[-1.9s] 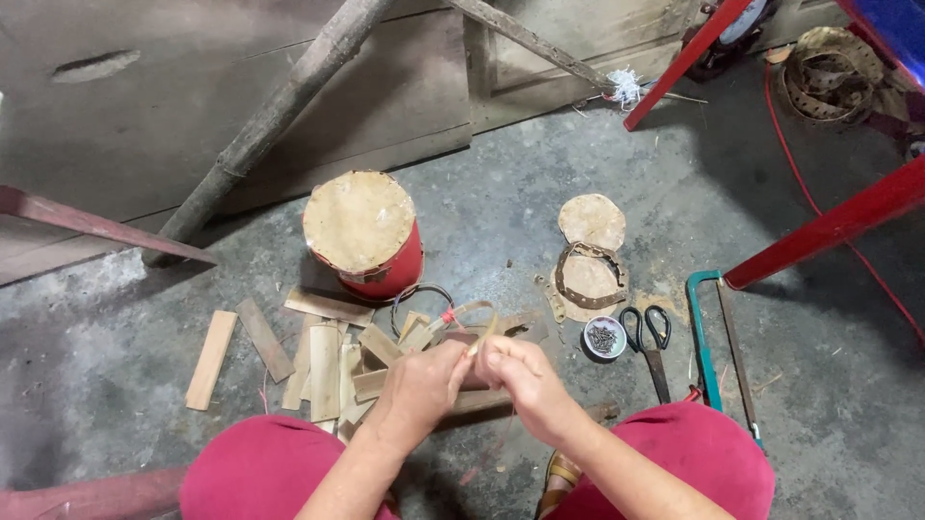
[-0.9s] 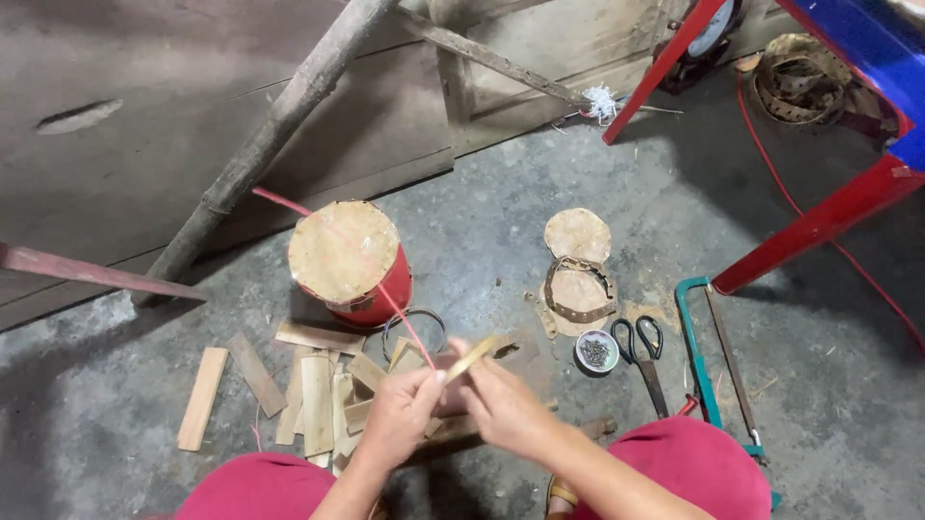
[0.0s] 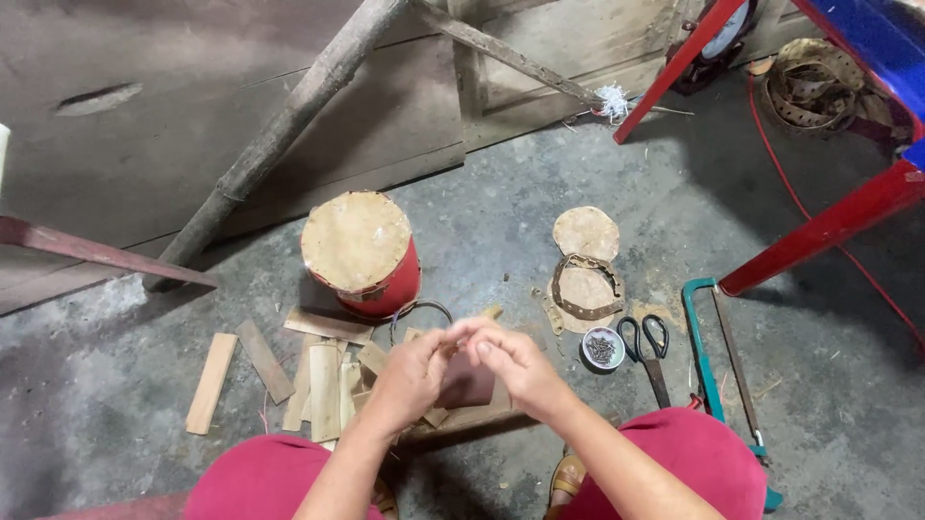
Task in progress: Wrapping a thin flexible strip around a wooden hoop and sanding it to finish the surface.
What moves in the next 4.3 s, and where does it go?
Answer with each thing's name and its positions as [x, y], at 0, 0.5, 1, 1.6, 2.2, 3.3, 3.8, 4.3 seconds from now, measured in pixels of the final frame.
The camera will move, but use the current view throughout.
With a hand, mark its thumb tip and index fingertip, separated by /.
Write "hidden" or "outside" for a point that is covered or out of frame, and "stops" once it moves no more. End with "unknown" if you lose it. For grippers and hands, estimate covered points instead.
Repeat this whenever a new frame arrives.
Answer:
thin wooden hoop: [468, 332] [452, 328] [446, 343] [475, 347] [480, 341] [446, 324] [471, 340] [464, 332]
thin red flexible strip: [451, 367] [485, 430] [452, 366] [421, 305] [460, 356] hidden hidden hidden
left hand: [443, 355]/[453, 349] [461, 357]/[457, 352] [469, 374]/[460, 391] [447, 348]/[452, 372] [442, 349]/[446, 365] [457, 371]/[456, 361] [453, 383]/[462, 380] [463, 383]/[465, 371]
right hand: [476, 348]/[480, 370] [485, 336]/[487, 360] [469, 338]/[461, 360] [449, 354]/[429, 315] [472, 370]/[478, 386] [471, 418]/[478, 434] [462, 429]/[468, 442] [467, 415]/[470, 430]

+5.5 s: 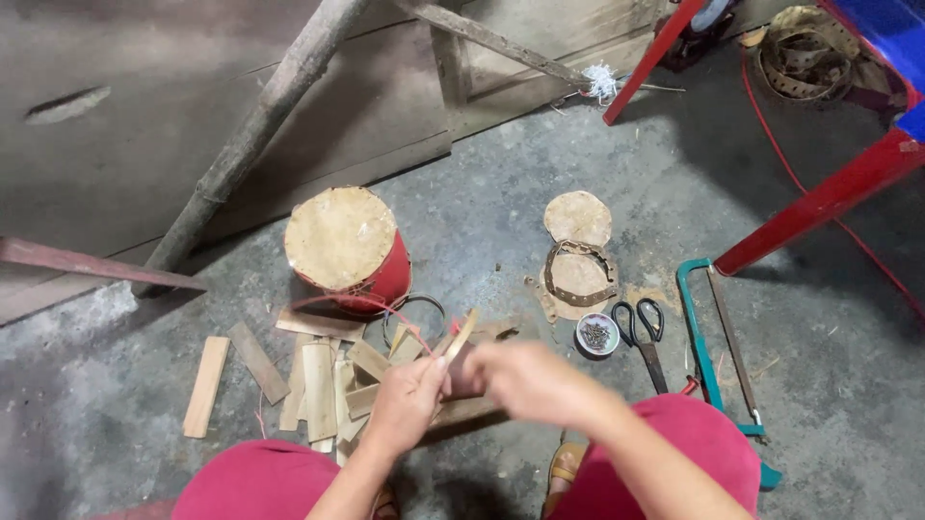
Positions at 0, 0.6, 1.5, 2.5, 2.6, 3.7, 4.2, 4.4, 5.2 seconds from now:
thin wooden hoop: [454, 342] [442, 327] [465, 350] [453, 337] [456, 345] [468, 365] [440, 338] [437, 335] [456, 346]
thin red flexible strip: [390, 309] [452, 358] [473, 361] [386, 284] [388, 287] [471, 367] [442, 343] [429, 332] [387, 298]
left hand: [440, 366]/[446, 398] [430, 352]/[430, 383] [457, 377]/[454, 385] [427, 353]/[432, 379] [432, 354]/[437, 381] [466, 389]/[473, 396] [462, 371]/[453, 377] [459, 361]/[447, 374] [427, 358]/[437, 385]
right hand: [495, 380]/[474, 387] [476, 371]/[481, 382] [489, 377]/[494, 396] [469, 380]/[442, 331] [460, 369]/[441, 325] [480, 368]/[477, 388] [480, 359]/[481, 385] [473, 367]/[472, 388] [486, 392]/[446, 369]

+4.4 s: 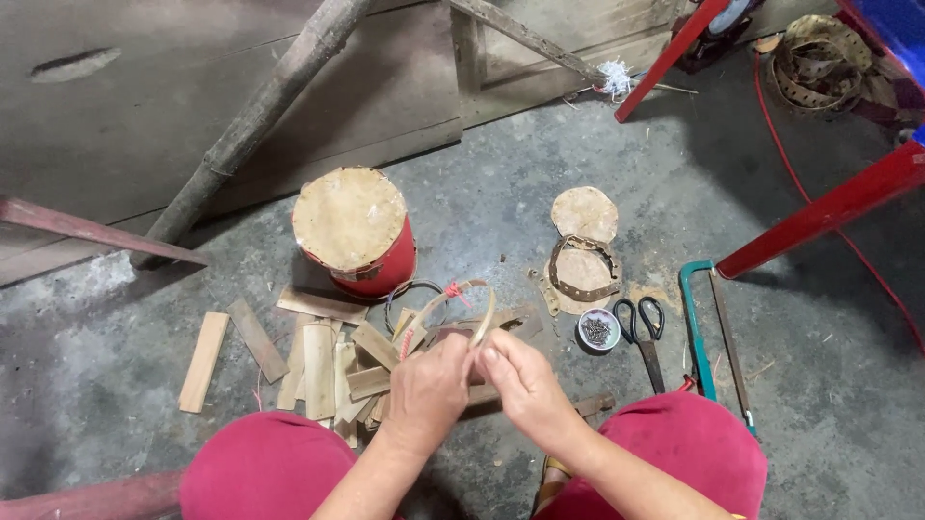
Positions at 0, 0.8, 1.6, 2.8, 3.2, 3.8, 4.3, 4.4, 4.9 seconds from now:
thin wooden hoop: [451, 321] [467, 334] [455, 314] [456, 338] [476, 296] [495, 332] [475, 313] [475, 320] [474, 329]
thin red flexible strip: [442, 318] [400, 282] [465, 353] hidden [435, 270] [457, 294] [479, 334] [478, 339] hidden
left hand: [471, 349]/[458, 360] [438, 344]/[447, 372] [436, 338]/[441, 353] [476, 376]/[466, 379] [452, 307]/[456, 326] [476, 314]/[472, 347] [457, 329]/[463, 333] [465, 333]/[477, 325] [477, 343]/[472, 346]
right hand: [487, 354]/[485, 375] [496, 381]/[457, 356] [497, 371]/[495, 386] [491, 345]/[484, 366] [489, 339]/[473, 299] [479, 334]/[466, 346] [494, 352]/[494, 365] [492, 351]/[495, 368] [489, 378]/[486, 388]

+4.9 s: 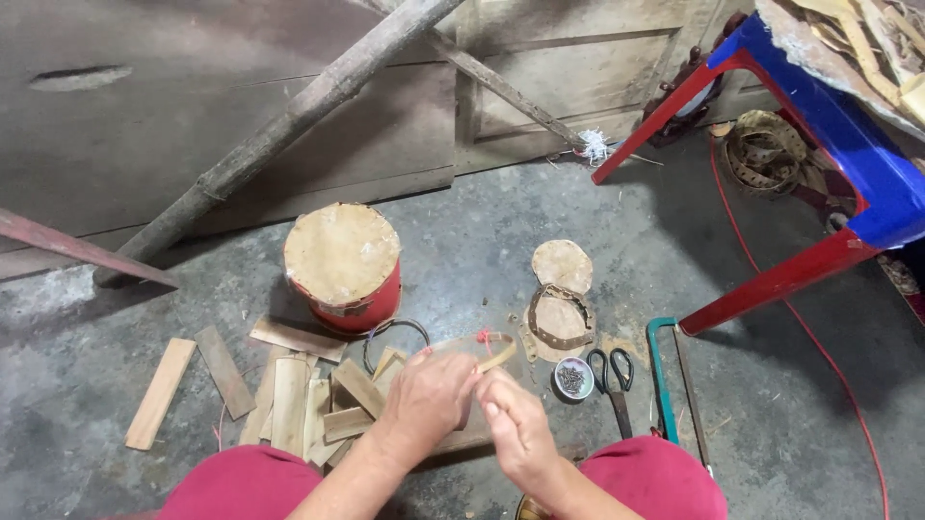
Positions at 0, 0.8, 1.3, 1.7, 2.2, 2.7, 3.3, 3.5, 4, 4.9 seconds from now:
thin wooden hoop: [471, 361] [480, 366] [464, 357] [487, 360] [498, 364] [482, 368] [476, 361] [474, 369] [450, 367] [470, 374]
thin red flexible strip: hidden hidden [433, 333] [439, 320] hidden hidden hidden hidden hidden [449, 345]
left hand: [473, 374]/[468, 377] [463, 404]/[470, 390] [441, 362]/[449, 384] [462, 365]/[464, 394] [467, 368]/[470, 391] [465, 381]/[472, 376] [455, 392]/[461, 387] [449, 396]/[461, 379] [457, 405]/[453, 404] [435, 378]/[441, 402]
right hand: [488, 409]/[484, 419] [468, 437]/[471, 443] [530, 361]/[500, 371] [474, 379]/[456, 332] [473, 388]/[466, 401] [502, 401]/[499, 418] [472, 389]/[460, 397] [475, 391]/[461, 401] [482, 389]/[485, 403] [469, 389]/[442, 374]

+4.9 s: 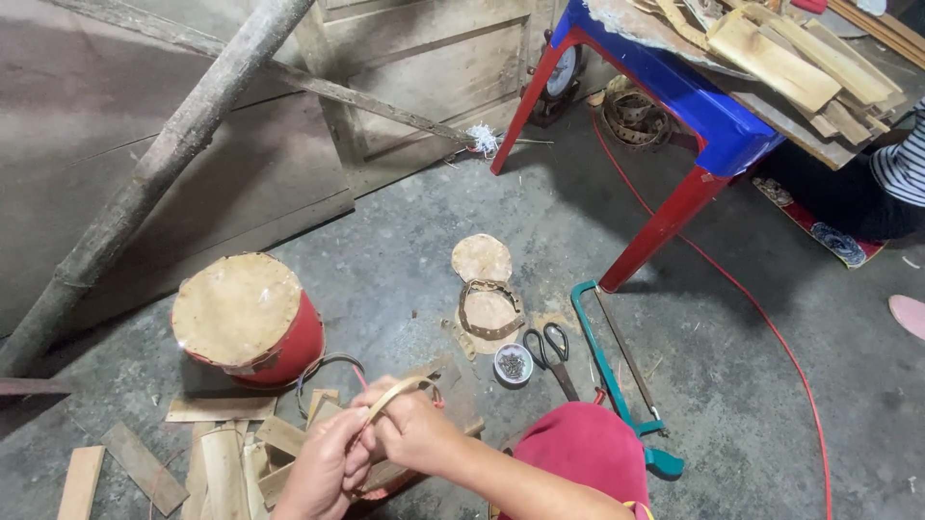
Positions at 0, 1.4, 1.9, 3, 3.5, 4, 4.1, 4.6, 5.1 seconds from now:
thin wooden hoop: [393, 399] [379, 394] [364, 379] [357, 400] [353, 402] [348, 400] [347, 399] [354, 406] [372, 417]
thin red flexible strip: [360, 377] [372, 414] [394, 423] [378, 428] [378, 428] [382, 424] [384, 422] [389, 428] [394, 435]
left hand: [358, 414]/[368, 436] [372, 429]/[384, 417] [360, 421]/[373, 421] [380, 442]/[392, 444] [375, 445]/[386, 448] [373, 444]/[387, 410] [372, 443]/[385, 420] [391, 448]/[395, 451] [385, 453]/[403, 446]
right hand: [385, 416]/[354, 410] [395, 442]/[399, 459] [436, 389]/[414, 385] [402, 447]/[396, 451] [403, 432]/[400, 440] [402, 425]/[388, 421] [408, 424]/[398, 420] [402, 421]/[403, 428] [407, 439]/[404, 442]

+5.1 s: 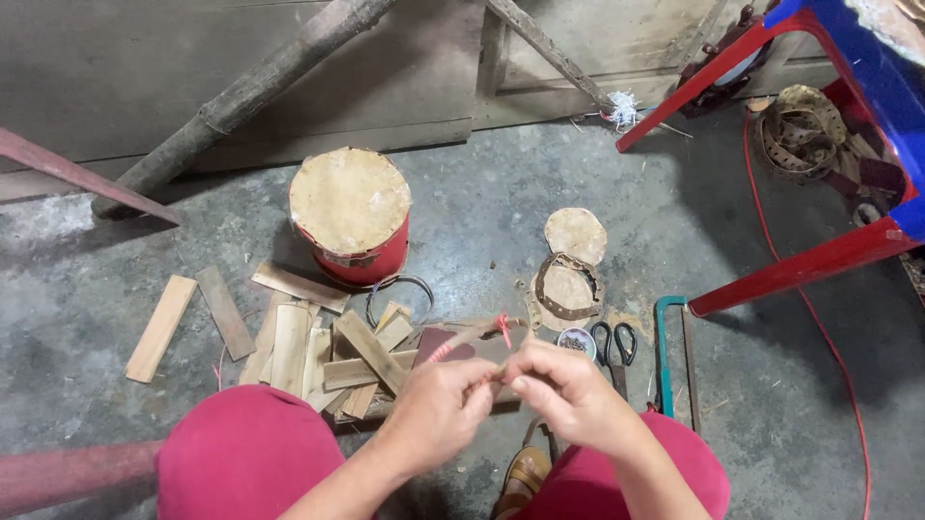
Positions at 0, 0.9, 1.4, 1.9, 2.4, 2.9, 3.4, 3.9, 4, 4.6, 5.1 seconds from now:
thin wooden hoop: [480, 351] [466, 348] [480, 340] [480, 322] [476, 332] [476, 337] [473, 341] stops
thin red flexible strip: [500, 376] [493, 370] [488, 366] [489, 353] [495, 362] [499, 371] [492, 377] stops
left hand: [485, 389]/[501, 389] [480, 384]/[482, 392] [482, 378]/[483, 397] [470, 358]/[488, 359] [486, 377]/[504, 356] [487, 383]/[510, 365] [487, 385]/[501, 386] [491, 387]/[499, 399] [492, 390]/[505, 393] [489, 389]/[500, 395] [488, 387]/[505, 380]
right hand: [517, 386]/[511, 386] [520, 378]/[512, 367] [512, 377]/[510, 373] [508, 376]/[500, 366] [519, 381]/[522, 389] [522, 379]/[519, 378] [516, 374]/[518, 374] [519, 381]/[517, 380] [510, 384]/[513, 382] [517, 376]/[517, 377] [517, 374]/[510, 364]

